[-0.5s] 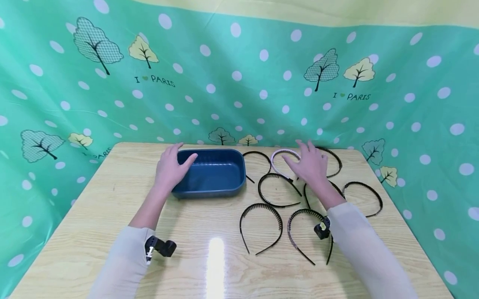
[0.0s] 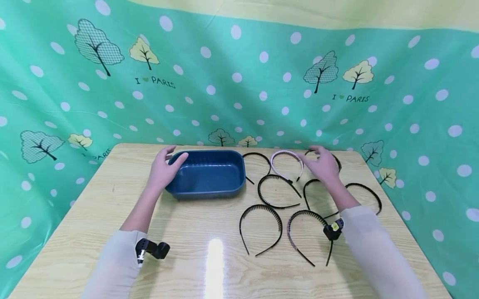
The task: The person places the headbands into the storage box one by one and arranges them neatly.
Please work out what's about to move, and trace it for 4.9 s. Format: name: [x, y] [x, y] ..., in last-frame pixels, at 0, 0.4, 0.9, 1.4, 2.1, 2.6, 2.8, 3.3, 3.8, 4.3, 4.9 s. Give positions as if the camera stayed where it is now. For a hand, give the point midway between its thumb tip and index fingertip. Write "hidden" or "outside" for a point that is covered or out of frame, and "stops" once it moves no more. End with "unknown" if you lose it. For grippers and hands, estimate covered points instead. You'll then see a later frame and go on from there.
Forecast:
left hand: [176, 150] [170, 152] [166, 159] [165, 166] stops
right hand: [305, 150] [321, 153] [335, 157] [352, 168] [369, 181] [373, 193] [374, 195] [380, 198] [381, 203] [382, 201] [384, 197]

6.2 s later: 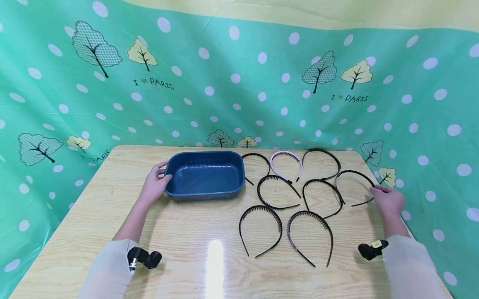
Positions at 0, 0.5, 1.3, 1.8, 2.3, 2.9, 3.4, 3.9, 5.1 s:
black headband with small beads: [358, 173] [355, 169] [345, 164] [343, 163] [338, 162] [331, 159] [325, 157] [318, 156] [307, 153]
right hand: [374, 188] [369, 183] [359, 176] [356, 175] [351, 174] [344, 170] [338, 168] [331, 166] [319, 162]

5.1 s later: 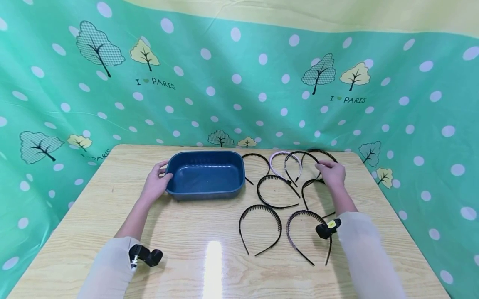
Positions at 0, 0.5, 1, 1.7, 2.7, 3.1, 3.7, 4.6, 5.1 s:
black headband with small beads: [306, 153] [299, 150] [287, 149] [272, 148] [255, 147] [247, 145] [235, 145] [220, 149] [215, 151]
right hand: [318, 162] [309, 160] [297, 157] [281, 157] [263, 155] [255, 153] [243, 152] [228, 157] [223, 159]

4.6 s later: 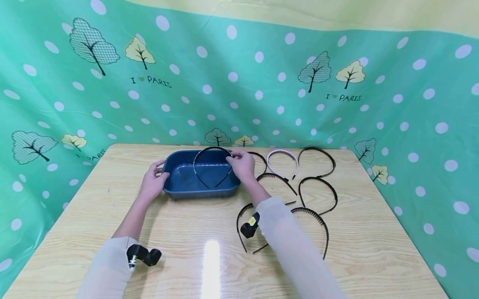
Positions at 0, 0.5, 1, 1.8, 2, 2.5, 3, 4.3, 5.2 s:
black headband with small beads: [217, 148] [212, 149] [209, 150] [207, 152] [206, 153] [206, 154] [203, 163] stops
right hand: [225, 156] [220, 158] [216, 159] [214, 161] [214, 162] [213, 164] [211, 169] [211, 166] [221, 164]

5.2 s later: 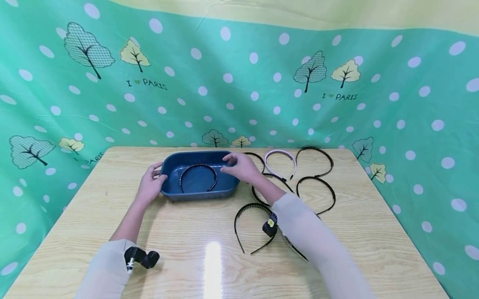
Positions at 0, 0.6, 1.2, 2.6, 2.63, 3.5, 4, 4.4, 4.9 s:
black toothed headband with pink decoration: [298, 252] [298, 252] [298, 252] [298, 252] [298, 252] [298, 252] [298, 252] [300, 209] [298, 207]
right hand: [217, 165] [229, 168] [244, 173] [280, 199] [281, 199] [288, 208] [290, 212] stops

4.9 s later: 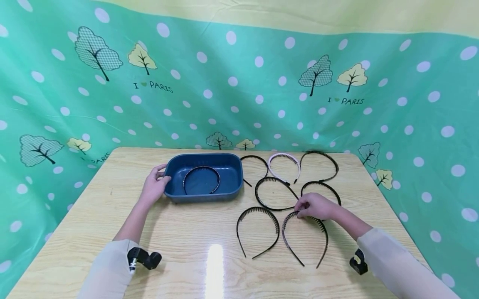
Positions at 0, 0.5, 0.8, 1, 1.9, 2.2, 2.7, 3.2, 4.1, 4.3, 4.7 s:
black toothed headband with pink decoration: [302, 212] [301, 205] [299, 199] [298, 196] [280, 184] [276, 182] [271, 178] [266, 174] [258, 167] [256, 165] [251, 162]
right hand: [295, 216] [298, 209] [297, 202] [296, 199] [278, 186] [274, 184] [270, 181] [265, 176] [257, 168] [255, 166] [251, 164]

